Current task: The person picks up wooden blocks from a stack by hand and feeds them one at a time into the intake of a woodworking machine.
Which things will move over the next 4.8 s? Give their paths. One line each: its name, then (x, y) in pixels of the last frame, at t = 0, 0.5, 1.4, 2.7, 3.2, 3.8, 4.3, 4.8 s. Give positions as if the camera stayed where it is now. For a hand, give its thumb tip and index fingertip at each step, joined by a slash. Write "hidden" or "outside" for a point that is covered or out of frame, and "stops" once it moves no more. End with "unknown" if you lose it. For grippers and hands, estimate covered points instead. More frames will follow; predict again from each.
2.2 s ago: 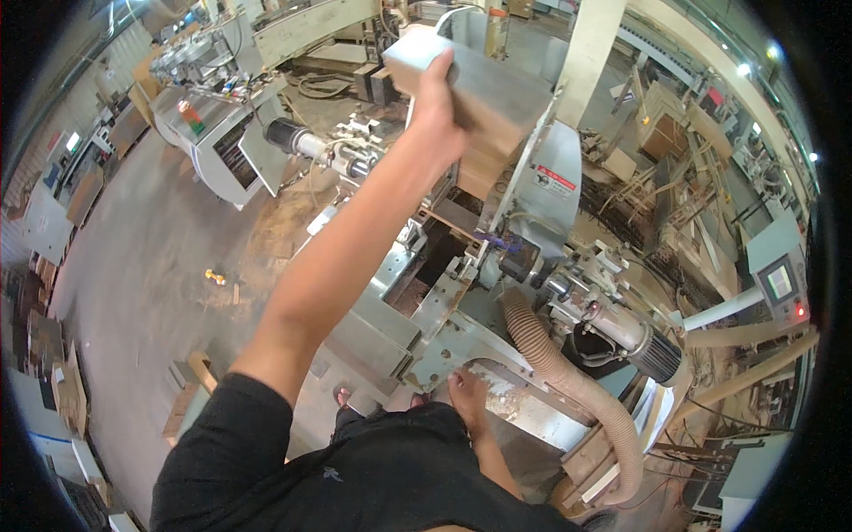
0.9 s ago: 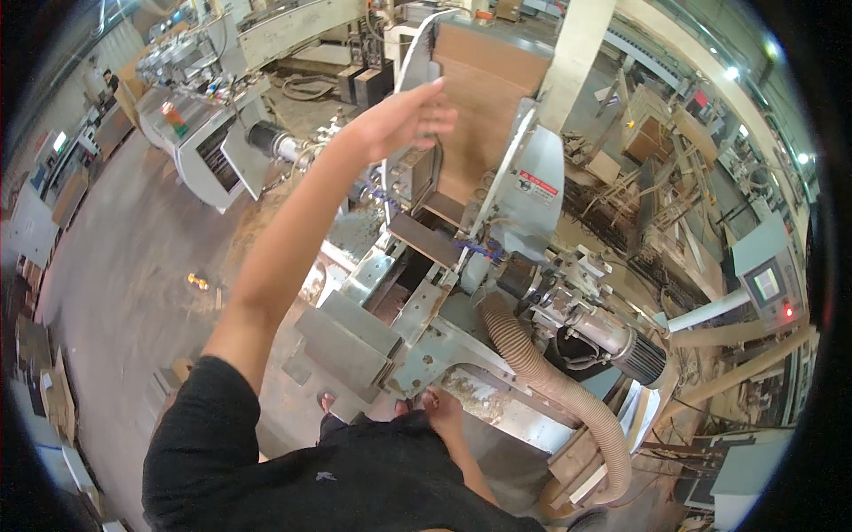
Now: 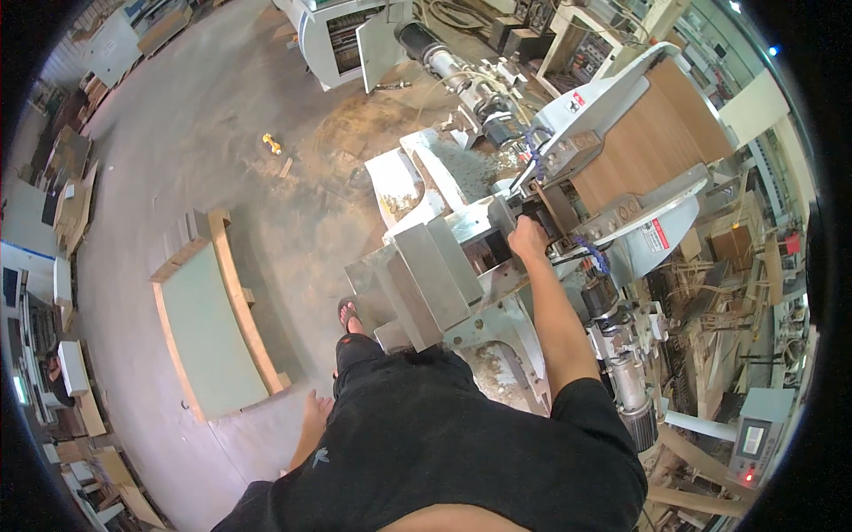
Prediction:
grey-faced wooden board: (503, 217) (458, 259) (457, 265) (457, 265) (457, 265) hidden hidden hidden
grey-faced wooden board: hidden hidden hidden (522, 223) (505, 216) (453, 260) stops
left hand: (310, 389)/(317, 396) (316, 331)/(321, 337) (350, 341)/(346, 351) (344, 343)/(340, 351) (337, 354)/(336, 362) (338, 349)/(336, 344) stops
right hand: (514, 234)/(521, 231) (468, 256)/(470, 252) (473, 282)/(474, 273) (502, 252)/(516, 244) (517, 235)/(522, 230) (458, 260)/(459, 254) (453, 281)/(466, 262) (454, 282)/(466, 265)

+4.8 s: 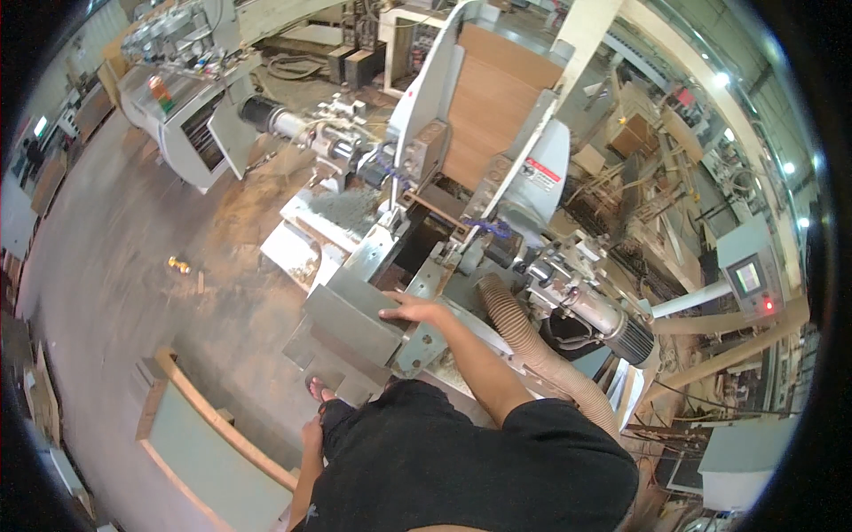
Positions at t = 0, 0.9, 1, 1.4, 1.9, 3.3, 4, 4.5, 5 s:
grey-faced wooden board: hidden (438, 211) (438, 211) (438, 211) (393, 241) (346, 318) stops
grey-faced wooden board: hidden hidden hidden hidden hidden hidden hidden (436, 217) (409, 228)
left hand: (320, 417)/(318, 424) (324, 412)/(322, 418) (324, 411)/(322, 417) (321, 413)/(324, 422) (320, 425)/(328, 432) (343, 343)/(343, 350) (327, 355)/(335, 360) (355, 375)/(340, 363) (355, 374)/(336, 366)
right hand: (379, 316)/(385, 294) (385, 314)/(388, 296) (384, 314)/(387, 297) (401, 257)/(412, 242) (418, 248)/(422, 242) (378, 292)/(374, 287) (369, 308)/(368, 301) (412, 252)/(420, 246) (427, 243)/(432, 228)

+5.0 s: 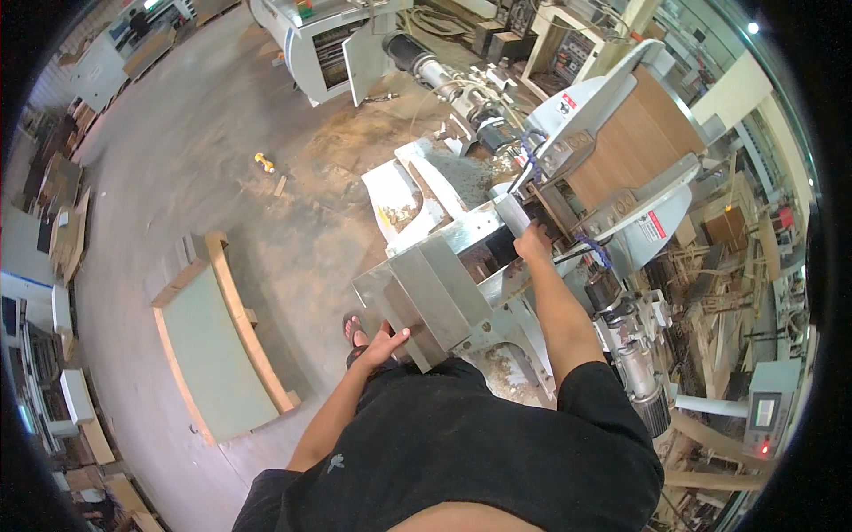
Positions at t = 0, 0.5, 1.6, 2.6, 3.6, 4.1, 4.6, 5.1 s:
grey-faced wooden board: (514, 217) (475, 258) (454, 278) (454, 278) (454, 278) hidden hidden hidden
grey-faced wooden board: hidden hidden hidden hidden (499, 239) (461, 270) (454, 278) (454, 278)
right hand: (524, 238)/(533, 226) (493, 257)/(493, 252) (478, 279)/(470, 280) (482, 280)/(476, 279) (512, 244)/(517, 240) (476, 271)/(480, 269) (483, 265)/(478, 271) (478, 284)/(476, 282)

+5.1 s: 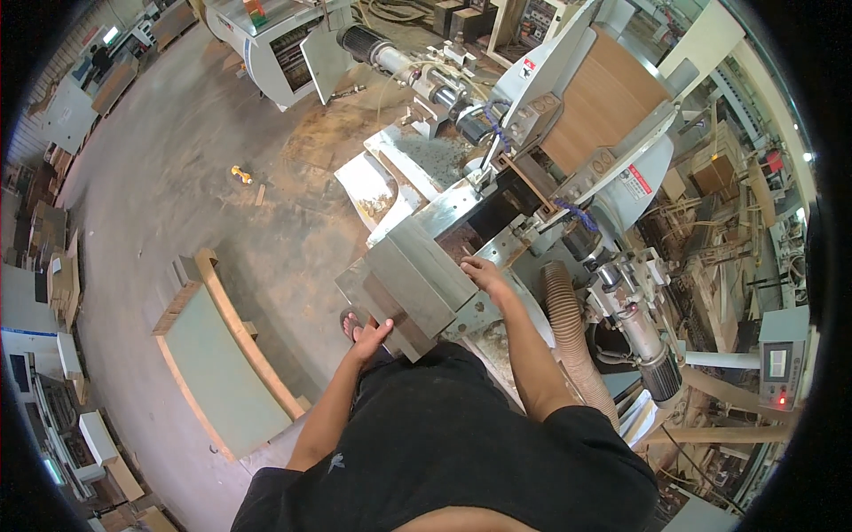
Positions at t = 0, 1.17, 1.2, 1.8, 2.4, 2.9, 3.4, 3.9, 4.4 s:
stack of grey-faced wooden boards: (390, 315) (390, 315) (390, 315) (390, 315) (390, 315) (389, 313) (376, 320) (334, 311) (376, 309)
grey-faced wooden board: hidden (523, 190) (523, 190) (488, 200) (437, 255) (433, 262) (430, 259) (431, 265) (434, 259)
left hand: (393, 321)/(378, 310) (394, 321)/(381, 307) (395, 321)/(382, 307) (399, 321)/(383, 310) (395, 321)/(382, 311) (392, 312)/(385, 309) (364, 313)/(371, 309) (314, 301)/(332, 295) (349, 290)/(370, 287)
right hand: (463, 265)/(461, 263) (466, 260)/(466, 257) (468, 258)/(468, 255) (505, 216)/(512, 203) (453, 253)/(455, 246) (460, 245)/(457, 246) (466, 259)/(458, 268) (467, 256)/(455, 260) (462, 247)/(440, 247)

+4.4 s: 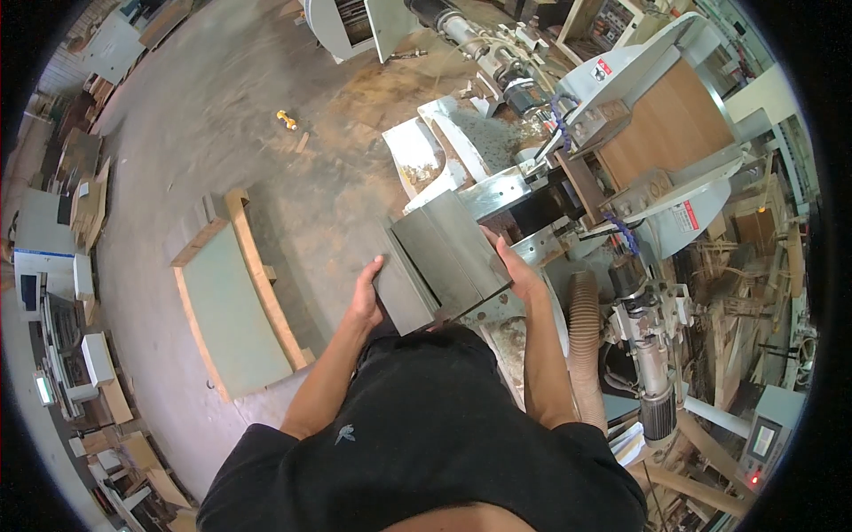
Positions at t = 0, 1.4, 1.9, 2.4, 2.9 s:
stack of grey-faced wooden boards: (402, 283) (723, 102) (717, 90) stops
grey-faced wooden board: (583, 188) (583, 188) (583, 188) (548, 220) (505, 205)
left hand: (378, 257)/(399, 258) (729, 59)/(722, 75) (725, 51)/(697, 66) (691, 69)/(674, 83) (319, 246)/(339, 245)
right hand: (502, 237)/(479, 231) (511, 320)/(498, 307) (499, 325)/(489, 314) (529, 253)/(545, 243) (509, 238)/(519, 203)

